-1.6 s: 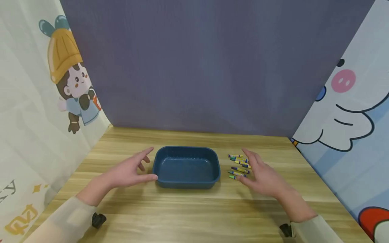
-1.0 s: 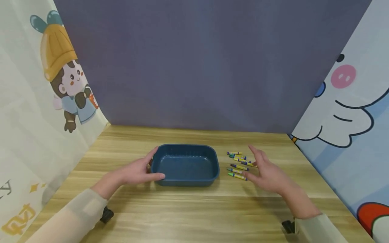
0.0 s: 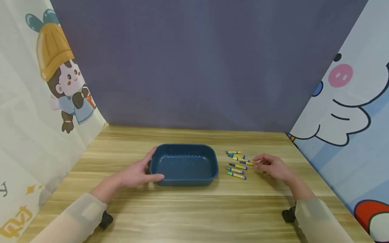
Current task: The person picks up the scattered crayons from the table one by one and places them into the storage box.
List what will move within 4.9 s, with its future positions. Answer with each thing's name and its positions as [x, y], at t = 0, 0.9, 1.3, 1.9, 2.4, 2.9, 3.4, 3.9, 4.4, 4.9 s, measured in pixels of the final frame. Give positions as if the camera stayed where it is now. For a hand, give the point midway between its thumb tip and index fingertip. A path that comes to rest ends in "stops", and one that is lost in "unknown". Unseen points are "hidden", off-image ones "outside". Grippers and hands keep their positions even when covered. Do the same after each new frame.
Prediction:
dark blue crayon with yellow wrapper: [247, 163] [248, 163] [248, 163] [250, 164] [241, 159] [224, 155] [212, 154] [204, 153] [191, 150] [178, 154]
right hand: [256, 165] [254, 166] [255, 166] [256, 165] [247, 159] [230, 156] [218, 155] [210, 154] [197, 152] [183, 156]

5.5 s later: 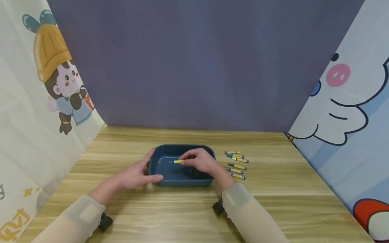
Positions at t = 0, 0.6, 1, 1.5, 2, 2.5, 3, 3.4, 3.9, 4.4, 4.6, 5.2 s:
dark blue crayon with yellow wrapper: [176, 162] [179, 168] stops
right hand: [180, 163] [183, 170] [184, 171] [184, 172] [183, 171] [182, 164] [184, 154] [196, 155] [222, 156] [242, 156] [246, 157] [247, 161]

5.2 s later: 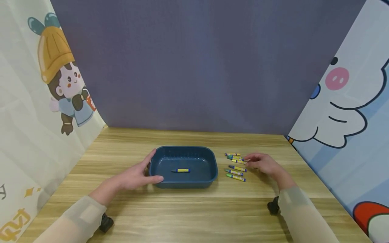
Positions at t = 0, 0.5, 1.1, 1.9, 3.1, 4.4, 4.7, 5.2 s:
yellow crayon: [239, 161] [240, 163] [240, 163] [242, 162] [231, 157] [193, 151] [187, 153] [181, 157]
right hand: [247, 163] [247, 165] [245, 165] [247, 165] [235, 159] [197, 153] [190, 155] [184, 159]

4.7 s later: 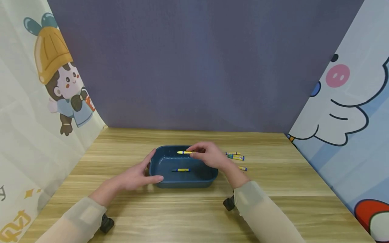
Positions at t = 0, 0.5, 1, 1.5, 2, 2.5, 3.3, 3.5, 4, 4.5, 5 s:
yellow crayon: [187, 153] [181, 157] [181, 163] [182, 165] stops
right hand: [190, 154] [184, 159] [184, 164] [185, 166] [185, 167] [184, 168] [183, 162] [183, 155] [201, 149] [229, 157] [243, 163]

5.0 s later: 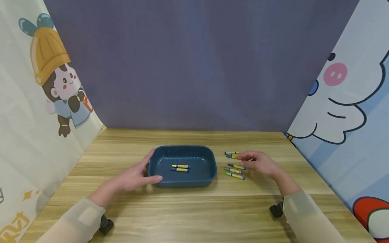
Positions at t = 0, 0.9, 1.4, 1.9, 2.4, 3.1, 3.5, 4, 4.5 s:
purple crayon with yellow wrapper: [236, 166] [236, 166] [236, 166] [238, 164] [233, 159] [222, 158] [213, 159] [199, 161] [183, 163]
right hand: [241, 162] [240, 168] [240, 168] [241, 166] [238, 161] [226, 159] [216, 161] [201, 164] [185, 164]

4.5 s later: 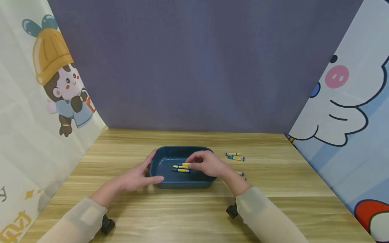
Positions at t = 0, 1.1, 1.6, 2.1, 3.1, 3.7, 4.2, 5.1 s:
right hand: [188, 166] [186, 165] [187, 166] [186, 165] [186, 149] [222, 149] [235, 158] [241, 170]

